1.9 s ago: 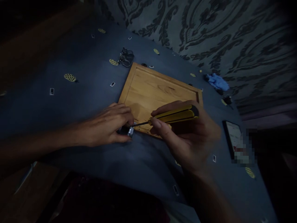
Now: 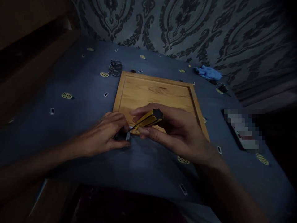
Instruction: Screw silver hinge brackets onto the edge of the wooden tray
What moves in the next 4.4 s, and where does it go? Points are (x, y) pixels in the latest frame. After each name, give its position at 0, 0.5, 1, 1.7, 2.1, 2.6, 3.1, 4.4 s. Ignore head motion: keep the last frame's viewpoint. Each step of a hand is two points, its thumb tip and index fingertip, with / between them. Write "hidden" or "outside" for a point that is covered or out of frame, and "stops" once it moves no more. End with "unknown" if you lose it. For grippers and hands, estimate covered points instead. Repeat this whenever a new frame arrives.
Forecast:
yellow and black screwdriver: (147, 119) (142, 116) (144, 118) (153, 110) (150, 117) (148, 121) (146, 119) (144, 119)
right hand: (133, 131)/(134, 125) (122, 132)/(134, 126) (129, 133)/(133, 126) (136, 117)/(142, 118) (131, 126)/(142, 121) (129, 131)/(137, 126) (128, 131)/(135, 123) (128, 129)/(141, 127)

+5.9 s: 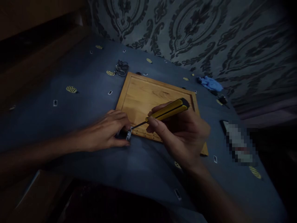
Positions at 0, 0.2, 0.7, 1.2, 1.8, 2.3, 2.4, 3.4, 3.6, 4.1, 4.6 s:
yellow and black screwdriver: (165, 112) (162, 113) (155, 116) (149, 125) (151, 118) (160, 119) (166, 116) (155, 123) (152, 128) (151, 122) (145, 120)
right hand: (145, 117)/(152, 118) (142, 119)/(150, 120) (137, 122)/(148, 126) (134, 131)/(138, 132) (136, 125)/(136, 117) (137, 122)/(146, 120) (143, 118)/(150, 117) (135, 126)/(141, 125) (134, 132)/(136, 130) (137, 127)/(139, 122) (135, 130)/(133, 125)

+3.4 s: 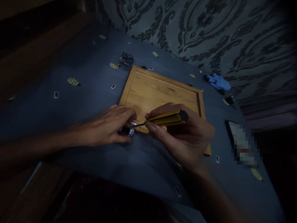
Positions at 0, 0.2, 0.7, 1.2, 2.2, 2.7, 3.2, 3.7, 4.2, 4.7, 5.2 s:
yellow and black screwdriver: (163, 120) (160, 126) (160, 118) (154, 117) (165, 112) (161, 112) (163, 113) (168, 111) (161, 115) (160, 117) (170, 114)
right hand: (141, 122)/(148, 122) (140, 128)/(142, 126) (144, 124)/(146, 118) (142, 126)/(140, 121) (148, 115)/(152, 114) (143, 121)/(147, 111) (143, 116)/(152, 117) (150, 111)/(159, 117) (141, 121)/(148, 117) (139, 123)/(148, 122) (147, 116)/(158, 121)

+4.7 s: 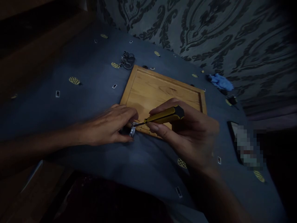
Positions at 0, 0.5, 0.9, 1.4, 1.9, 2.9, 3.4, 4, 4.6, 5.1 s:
yellow and black screwdriver: (162, 116) (172, 114) (167, 115) (162, 120) (161, 116) (165, 115) (162, 118) (162, 116) (168, 113) (165, 115)
right hand: (141, 123)/(150, 122) (148, 115)/(160, 121) (141, 118)/(157, 121) (143, 127)/(146, 119) (136, 122)/(151, 126) (140, 118)/(158, 124) (139, 121)/(152, 126) (139, 122)/(152, 123) (147, 114)/(160, 118) (139, 118)/(158, 120)

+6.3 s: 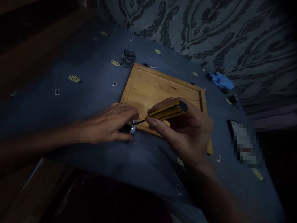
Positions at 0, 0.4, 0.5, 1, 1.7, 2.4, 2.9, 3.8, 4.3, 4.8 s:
yellow and black screwdriver: (164, 113) (163, 117) (163, 115) (177, 111) (166, 113) (166, 115) (177, 114) (164, 115) (163, 116) (176, 113)
right hand: (138, 121)/(151, 120) (141, 126)/(148, 124) (140, 124)/(148, 125) (148, 112)/(161, 116) (139, 118)/(151, 119) (146, 115)/(152, 118) (161, 109)/(166, 113) (145, 122)/(148, 114) (143, 120)/(151, 118) (152, 112)/(161, 111)

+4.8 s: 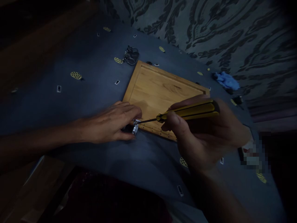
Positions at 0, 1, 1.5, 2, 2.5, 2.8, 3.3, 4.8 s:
yellow and black screwdriver: (184, 113) (175, 115) (172, 120) (219, 114) (176, 115) (173, 115) (171, 116) (168, 111)
right hand: (158, 112)/(168, 111) (154, 113)/(163, 117) (149, 125)/(152, 118) (173, 107)/(177, 114) (151, 114)/(160, 118) (144, 118)/(155, 116) (147, 119)/(151, 119) (148, 120)/(151, 115)

